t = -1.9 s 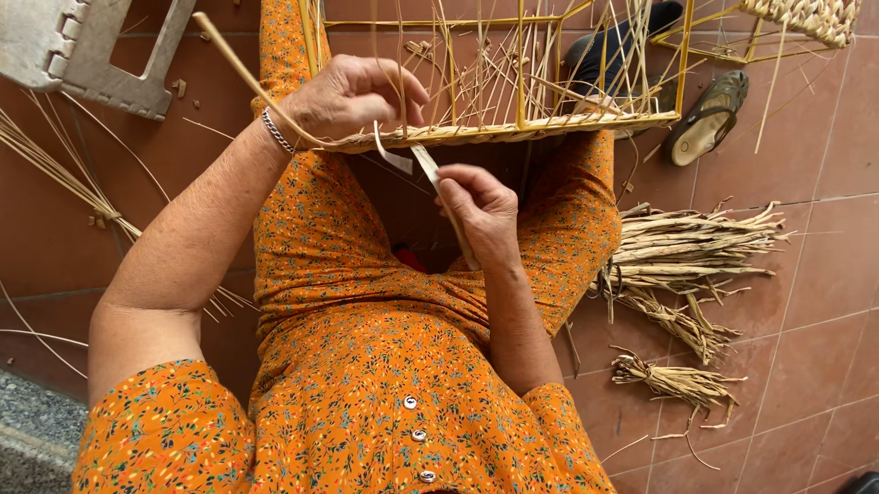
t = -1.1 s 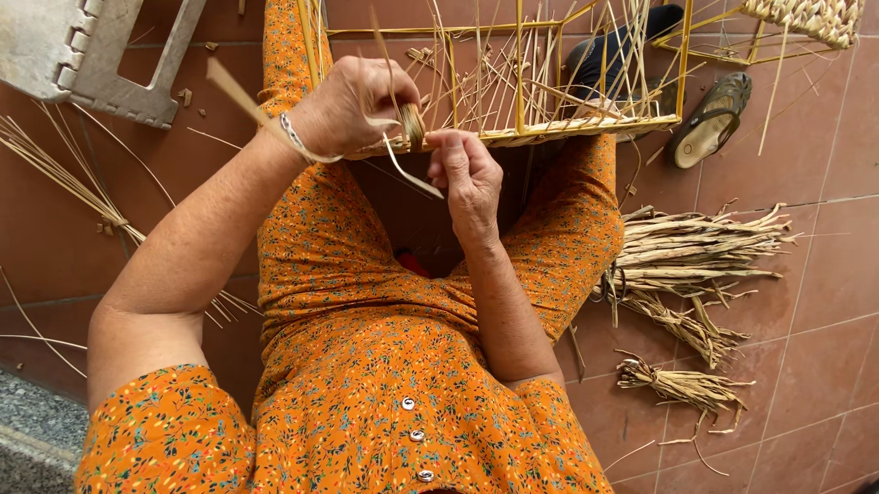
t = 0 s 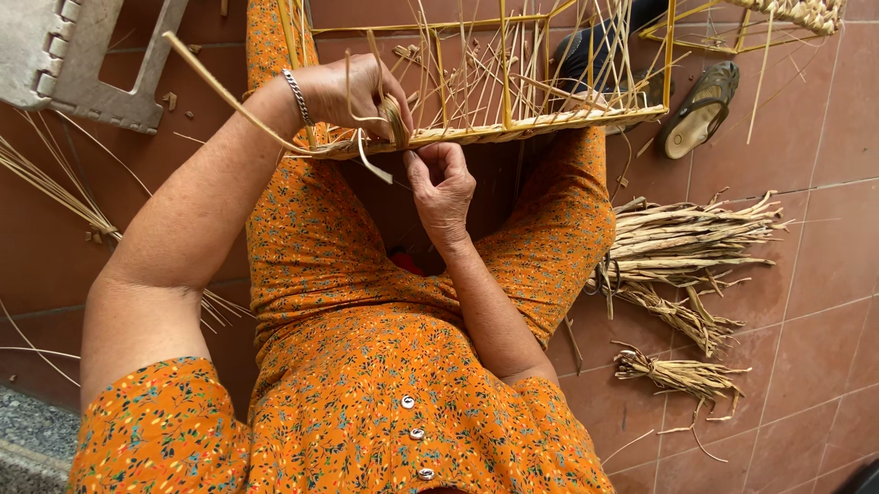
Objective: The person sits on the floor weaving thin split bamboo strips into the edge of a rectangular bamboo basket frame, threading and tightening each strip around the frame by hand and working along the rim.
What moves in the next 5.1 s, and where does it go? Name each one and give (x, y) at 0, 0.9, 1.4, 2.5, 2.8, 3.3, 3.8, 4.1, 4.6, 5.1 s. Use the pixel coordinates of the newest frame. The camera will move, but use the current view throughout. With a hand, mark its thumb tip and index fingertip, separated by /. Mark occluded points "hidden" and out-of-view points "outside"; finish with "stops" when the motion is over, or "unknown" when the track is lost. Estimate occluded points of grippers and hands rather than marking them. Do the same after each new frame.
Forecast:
flat tan weaving strip: (394, 121) (413, 172) (421, 166) (408, 132) (399, 116) (409, 124) (414, 126) (412, 126) (421, 145) (437, 164)
left hand: (395, 141)/(410, 133) (386, 144)/(406, 134) (397, 153)/(397, 141) (410, 126)/(415, 105) (407, 107)/(408, 96) (426, 129)/(425, 120) (421, 126)/(427, 131) (426, 140)/(431, 129) (413, 137)/(438, 127) (408, 148)/(424, 141)
right hand: (408, 148)/(421, 150) (420, 198)/(421, 194) (425, 171)/(431, 175) (421, 130)/(423, 151) (440, 142)/(441, 152) (427, 142)/(437, 157) (425, 140)/(436, 152) (425, 140)/(435, 148) (434, 161)/(439, 171) (458, 179)/(461, 180)

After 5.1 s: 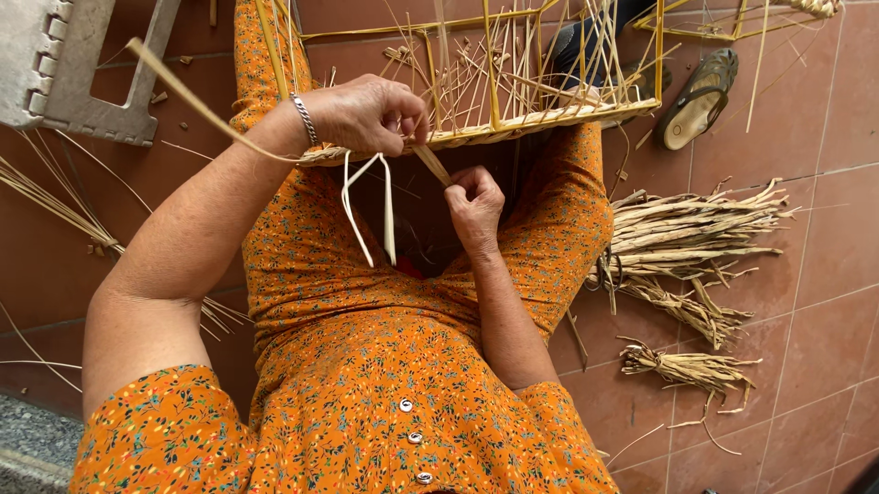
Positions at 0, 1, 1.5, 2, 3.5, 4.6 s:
flat tan weaving strip: (433, 165) (426, 168) (419, 154) (411, 126) (410, 131) (419, 152)
left hand: (402, 150)/(418, 143) (405, 126)/(408, 130) (413, 138)/(432, 112) (412, 118)/(419, 112) (412, 137)/(416, 137) (390, 140)/(408, 130)
right hand: (454, 179)/(457, 180) (433, 181)/(440, 183) (428, 164)/(427, 177) (440, 140)/(436, 144) (414, 150)/(422, 149) (419, 157)/(424, 157)

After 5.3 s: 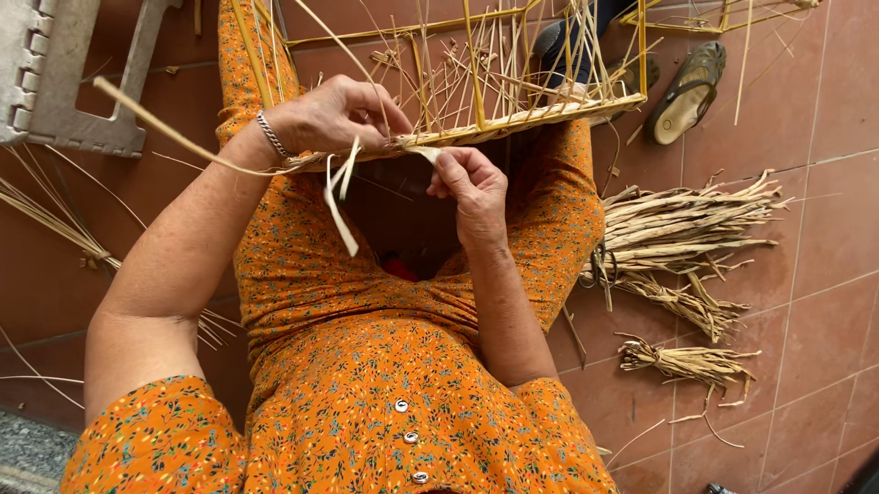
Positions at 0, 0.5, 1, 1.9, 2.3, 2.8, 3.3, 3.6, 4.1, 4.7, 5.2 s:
flat tan weaving strip: (426, 152) (394, 104) (393, 132) (403, 131) (409, 131) (406, 135) (406, 136) (417, 154) (425, 160) (431, 166) (431, 166)
left hand: (384, 143)/(403, 132) (404, 128)/(409, 123) (395, 107)/(401, 100) (407, 126)/(410, 117) (424, 128)/(417, 118) (417, 136)/(421, 131) (419, 138)/(421, 137) (407, 147)/(417, 135) (408, 139)/(408, 135) (404, 137)/(403, 131) (423, 144)/(418, 135)
right hand: (445, 157)/(439, 158) (454, 148)/(429, 136) (421, 144)/(427, 157) (418, 143)/(425, 153) (418, 141)/(432, 149) (416, 152)/(422, 150) (417, 153)/(427, 152) (422, 166)/(428, 172) (423, 172)/(434, 166) (448, 144)/(456, 136) (443, 137)/(440, 132)

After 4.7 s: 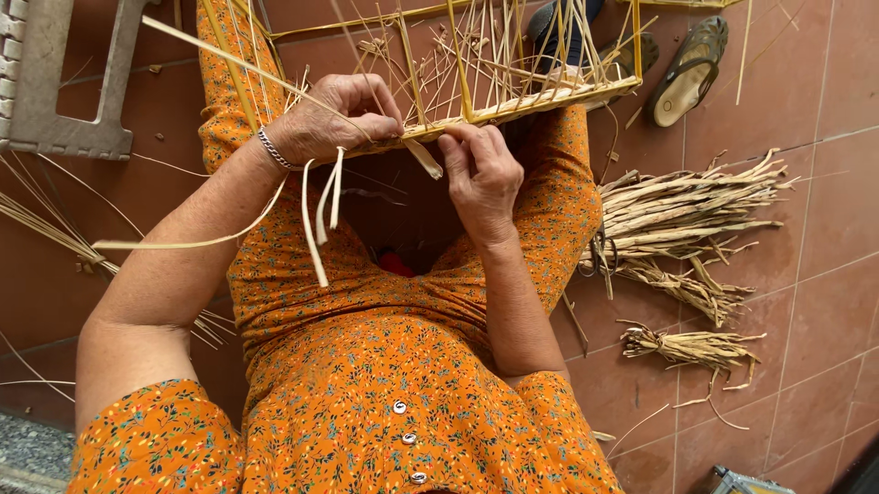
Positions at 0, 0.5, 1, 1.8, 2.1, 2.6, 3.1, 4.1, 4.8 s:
flat tan weaving strip: (423, 158) (423, 158) (423, 158) (416, 156) (401, 141) (386, 114) (392, 130) (405, 134) (407, 135)
left hand: (395, 129)/(394, 123) (414, 136)/(410, 126) (431, 133)/(421, 124) (391, 134)/(401, 114) (400, 136)/(407, 121) (398, 112)/(397, 90) (389, 125)/(394, 116) (401, 131)/(402, 123) (399, 132)/(405, 125)
right hand: (440, 136)/(448, 127) (435, 128)/(432, 123) (455, 115)/(456, 113) (433, 162)/(433, 164) (421, 130)/(419, 138) (426, 139)/(432, 144) (410, 133)/(421, 143) (410, 131)/(424, 134) (412, 141)/(419, 145)

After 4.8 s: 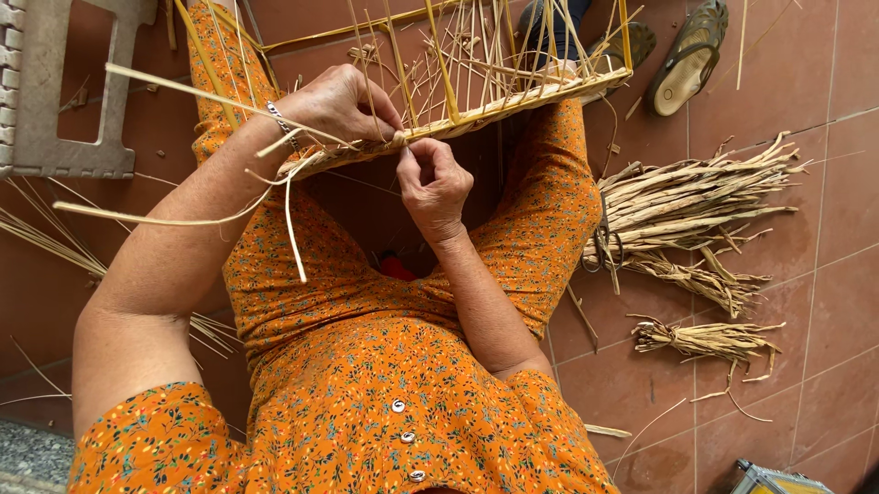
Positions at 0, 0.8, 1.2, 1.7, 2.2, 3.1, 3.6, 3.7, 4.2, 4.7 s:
rectangular yellow basket frame with woven base: (433, 67) (432, 68) (433, 66) (432, 68) (383, 73) (397, 65) stops
flat tan weaving strip: (401, 139) (411, 124) (411, 135) (414, 138) hidden hidden hidden hidden hidden hidden
long flat tan weaving strip: hidden hidden hidden hidden hidden hidden (593, 160) (589, 145) (416, 124) (316, 98)
left hand: (394, 136)/(399, 129) (412, 139)/(407, 133) (415, 129)/(407, 127) (408, 142)/(412, 138) (380, 139)/(390, 132) (215, 51)/(228, 56) unknown
right hand: (407, 145)/(414, 148) (423, 129)/(421, 130) (423, 135)/(437, 141) (417, 129)/(433, 136) (399, 125)/(410, 128) (555, 180)/(569, 156) (569, 197)/(568, 196) (560, 205)/(559, 209) (489, 217)/(487, 214) (530, 200)/(532, 196)

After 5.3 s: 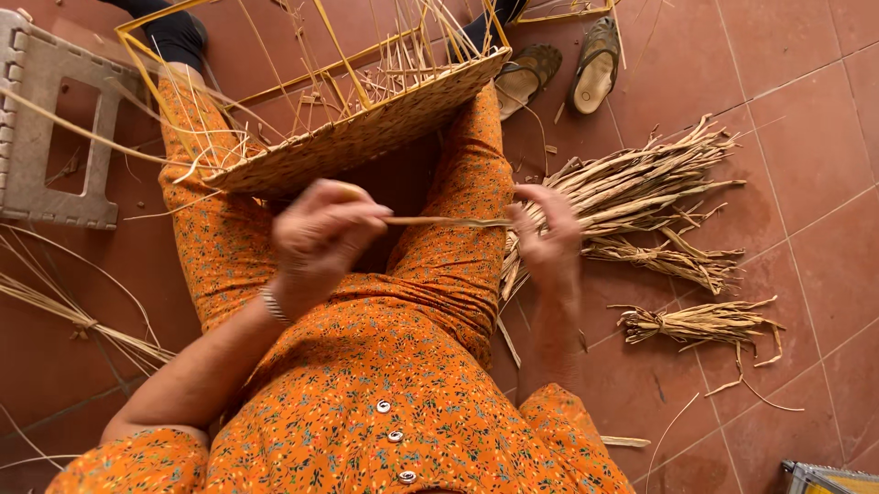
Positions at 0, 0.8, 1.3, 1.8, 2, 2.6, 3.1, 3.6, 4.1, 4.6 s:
rectangular yellow basket frame with woven base: (319, 85) (339, 93) (345, 92) (347, 92) (348, 91) (347, 93) (349, 94) (344, 93) stops
long flat tan weaving strip: (412, 221) (455, 242) (435, 236) (434, 236) (437, 235) (447, 224) (414, 208) (493, 177) (397, 195) (388, 167)
left hand: (378, 223)/(378, 210) (319, 135)/(321, 138) (326, 138)/(335, 144) (336, 148)/(340, 144) (336, 144)/(339, 142) (335, 141)/(337, 137) (347, 149)/(345, 138) (347, 138)/(348, 130) (352, 140)/(333, 133) (347, 135)/(336, 106)
right hand: (505, 215)/(511, 194) (361, 162)/(361, 166) (330, 135)/(335, 141) (330, 131)/(335, 142) (330, 134)/(334, 140) (377, 173)/(380, 171) (428, 215)/(420, 202) (480, 182)/(466, 171) (402, 184)/(404, 198) (400, 155)/(403, 173)

